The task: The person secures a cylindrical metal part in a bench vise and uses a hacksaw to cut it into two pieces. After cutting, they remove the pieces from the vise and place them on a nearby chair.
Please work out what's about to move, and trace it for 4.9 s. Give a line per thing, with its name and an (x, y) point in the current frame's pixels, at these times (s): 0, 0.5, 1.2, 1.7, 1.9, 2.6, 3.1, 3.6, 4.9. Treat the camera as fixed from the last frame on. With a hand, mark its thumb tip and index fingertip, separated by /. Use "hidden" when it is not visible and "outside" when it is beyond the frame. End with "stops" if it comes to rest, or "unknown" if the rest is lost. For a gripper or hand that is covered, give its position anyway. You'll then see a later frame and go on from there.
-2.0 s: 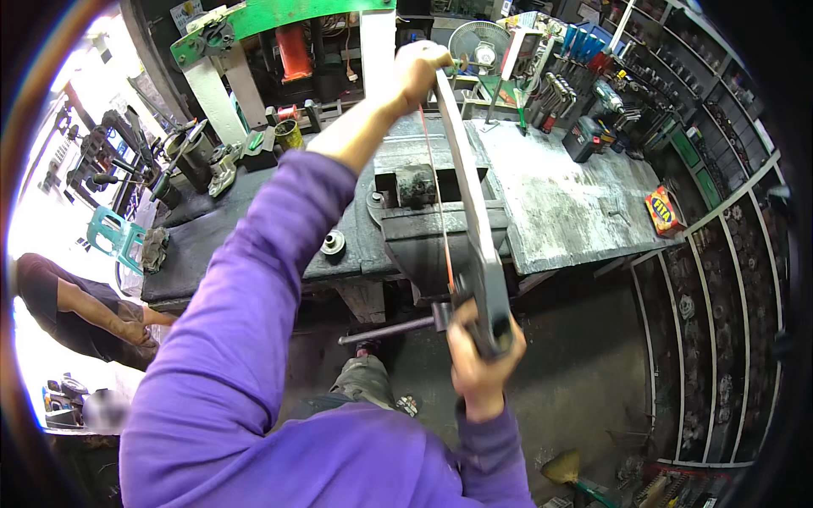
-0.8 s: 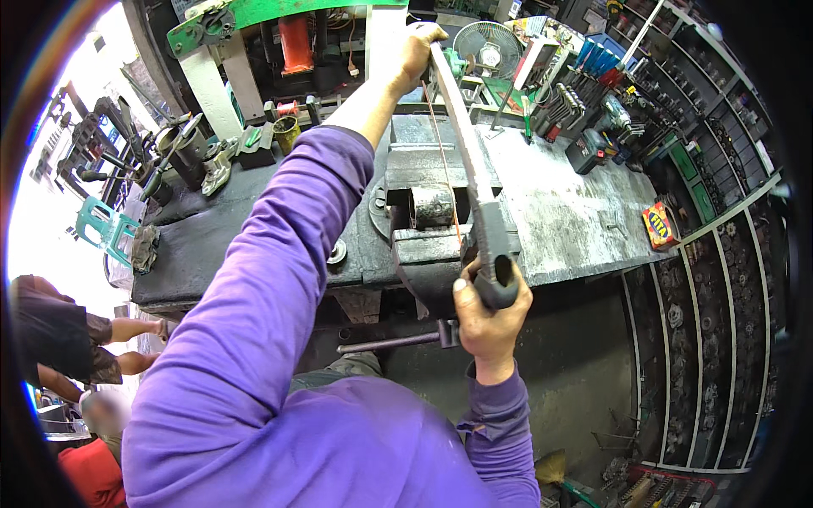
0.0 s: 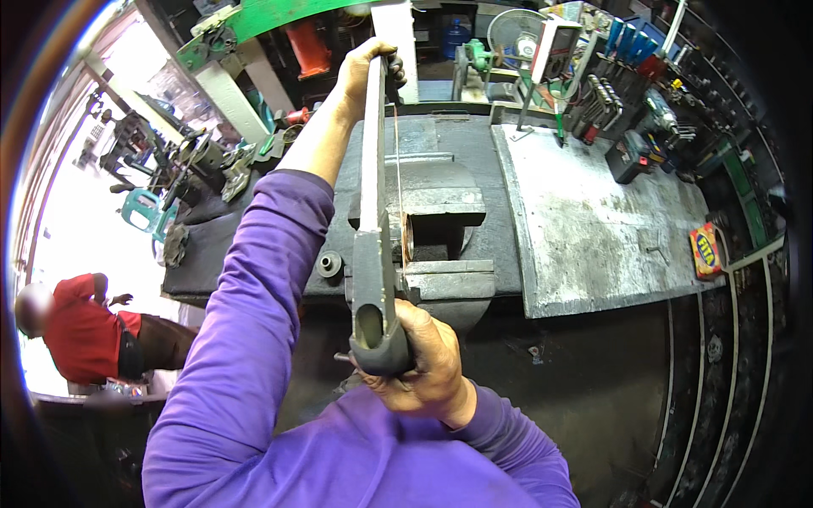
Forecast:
hacksaw with orange blade: (379, 203) (472, 160) (529, 135) (518, 113) (536, 139) (467, 165) (469, 289) (464, 289) (470, 254)
left hand: (388, 42)/(391, 54) (431, 56)/(435, 50) (448, 43)/(438, 53) (465, 68)/(419, 55) (472, 70)/(421, 57) (432, 59)/(426, 64) (443, 128)/(433, 115) (440, 120)/(434, 120) (455, 136)/(455, 136)
right hand: (354, 359)/(377, 303) (403, 354)/(436, 291) (430, 338)/(449, 303) (413, 334)/(445, 280) (430, 345)/(467, 278) (400, 301)/(405, 300) (391, 436)/(405, 435) (391, 444)/(405, 443) (375, 457)/(388, 453)

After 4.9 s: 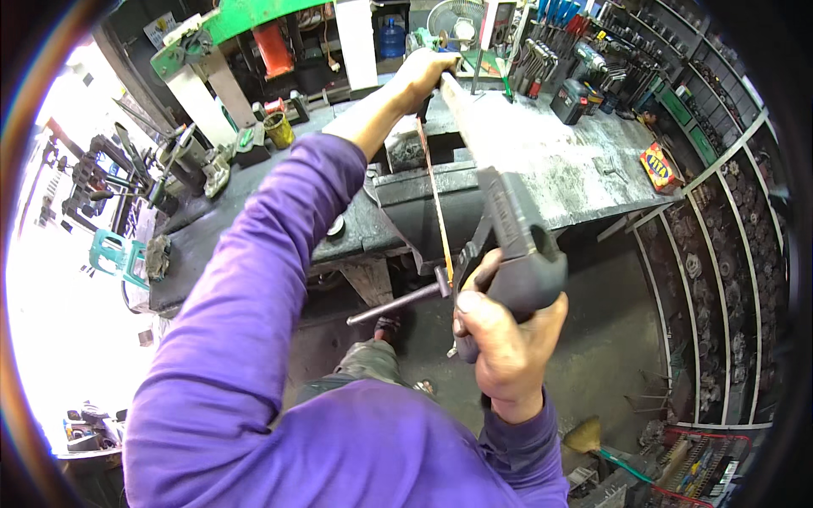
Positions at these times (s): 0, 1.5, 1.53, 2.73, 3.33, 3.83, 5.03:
hacksaw with orange blade: (473, 159) (559, 262) (561, 271) (536, 152) (531, 139) stops
steel vise handle: (396, 304) (396, 304) (396, 304) (390, 319) (399, 313) (401, 317) (433, 296)
left hand: (444, 75)/(443, 77) (387, 96)/(380, 65) (370, 128)/(365, 105) (378, 313)/(374, 310) (380, 305)/(383, 313) (377, 309)/(376, 319) (405, 314)/(417, 294)
right hand: (465, 312)/(474, 306) (537, 395)/(550, 378) (540, 397)/(551, 382) (538, 213)/(535, 195) (407, 160)/(400, 135) (416, 164)/(405, 144) (400, 157)/(387, 136)

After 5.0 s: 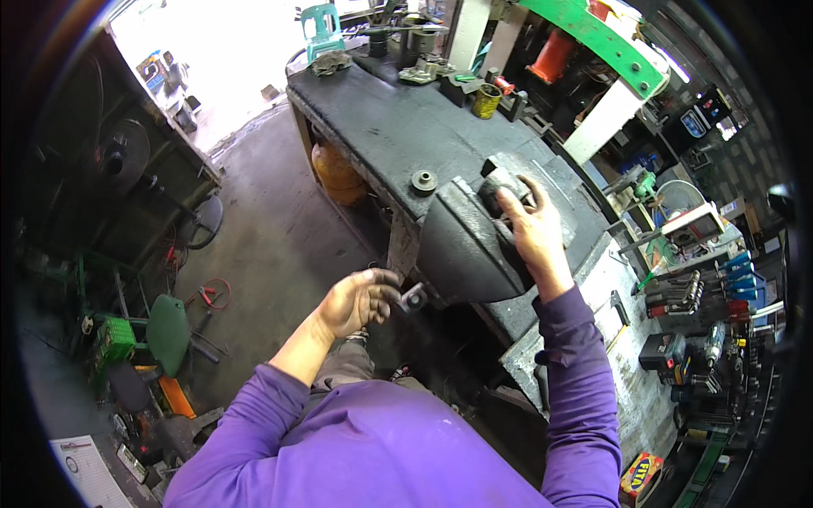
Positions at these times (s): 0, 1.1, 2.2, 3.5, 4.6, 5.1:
hollow metal cylinder: (502, 194) (277, 202) (304, 99) (316, 106) (329, 104) (321, 99)
toothed metal gear with hub: (424, 182) (424, 182) (345, 97) (351, 103) (347, 100) (336, 96)
steel vise handle: (401, 297) (387, 289) hidden hidden hidden hidden
left hand: (367, 271)/(392, 276) (280, 196)/(284, 196) (297, 97)/(315, 97) (308, 102)/(326, 104) (325, 102)/(341, 102) (322, 102)/(336, 100)
right hand: (501, 193)/(518, 177) (412, 210)/(447, 188) (336, 103)/(359, 103) (365, 111)/(353, 103) (334, 112)/(356, 99) (325, 109)/(346, 94)

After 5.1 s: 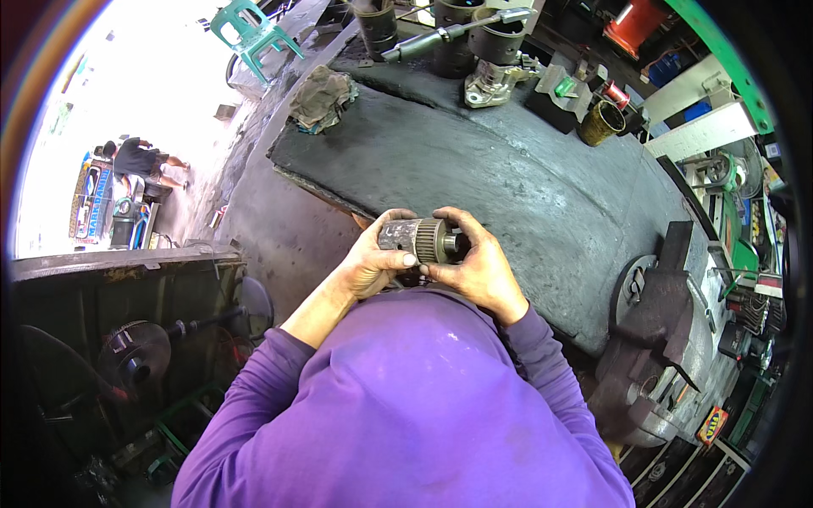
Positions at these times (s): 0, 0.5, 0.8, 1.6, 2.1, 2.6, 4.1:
hollow metal cylinder: (399, 240) (363, 234) (305, 220) (174, 169) (189, 75) (244, 45) (323, 38)
toothed metal gear with hub: (433, 240) (390, 230) (320, 212) (170, 155) (188, 63) (241, 38) hidden
left hand: (412, 258)/(412, 215) (377, 249)/(379, 207) (317, 233)/(322, 193) (179, 168)/(189, 158) (168, 149)/(169, 151) (181, 154)/(181, 160) outside
right hand: (427, 270)/(437, 215) (397, 260)/(395, 205) (337, 238)/(329, 189) (183, 176)/(180, 156) (197, 75)/(205, 63) (246, 48)/(260, 41) (320, 34)/(325, 47)

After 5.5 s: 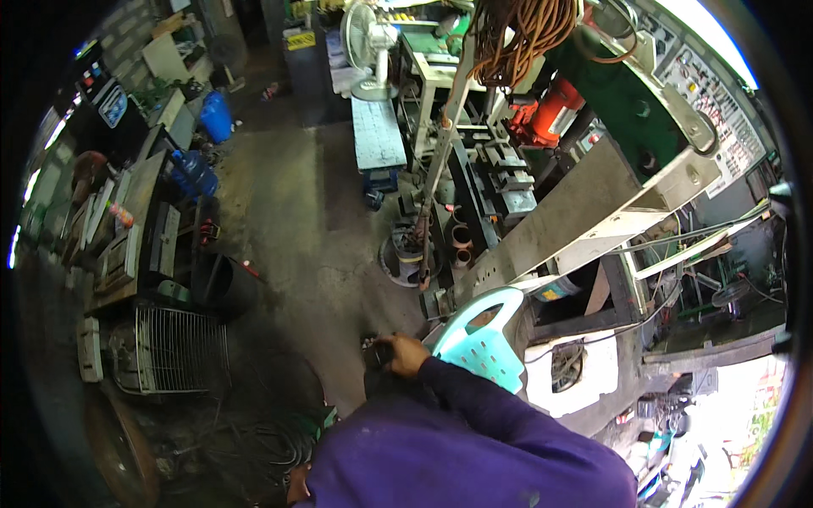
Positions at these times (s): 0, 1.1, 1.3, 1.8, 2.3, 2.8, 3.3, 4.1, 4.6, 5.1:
hollow metal cylinder: (379, 354) (383, 211) (382, 182) (382, 169) (381, 157) stops
metal bearing separator tool: (506, 175) (506, 175) (506, 175) (506, 175) (506, 175) (506, 175) (508, 171) (446, 177) (332, 207) (292, 195)
left hand: (307, 459)/(304, 459) (246, 205)/(246, 211) (249, 208)/(248, 213) (242, 207)/(241, 211) (288, 152)/(286, 154) (340, 154)/(344, 155) (231, 187)/(228, 190) (320, 142)/(321, 145) (248, 162)/(245, 166) (216, 267)/(211, 279)
right hand: (387, 367)/(380, 341) (382, 215)/(387, 203) (383, 184)/(385, 174) (380, 165)/(380, 163) (381, 175)/(399, 176) (489, 164)/(482, 161) (501, 165)/(494, 161) (421, 185)/(422, 187) (331, 216)/(330, 216) (368, 213)/(367, 211)

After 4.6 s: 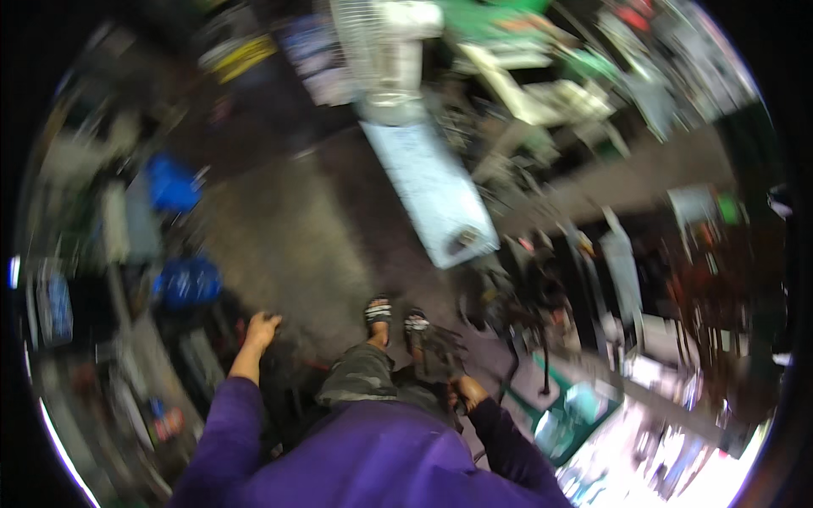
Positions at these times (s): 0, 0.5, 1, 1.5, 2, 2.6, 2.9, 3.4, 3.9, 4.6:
metal bearing separator tool: (438, 356) (365, 337) (301, 317) (257, 301) (237, 369) hidden hidden hidden hidden hidden
left hand: (280, 319)/(274, 315) (325, 441)/(322, 443) (250, 432)/(246, 434) (197, 400)/(187, 397) (193, 400)/(184, 398) (191, 402)/(185, 400) (188, 401)/(185, 401) (190, 404)/(184, 401) (197, 396)/(185, 397) (338, 310)/(335, 305)
right hand: (450, 380)/(452, 385) (474, 338)/(477, 342) (432, 297)/(430, 300) (268, 296)/(270, 296) (226, 366)/(226, 367) (248, 384)/(248, 385) (251, 385)/(252, 388) (271, 362)/(273, 365) (398, 319)/(402, 317) (489, 391)/(489, 386)

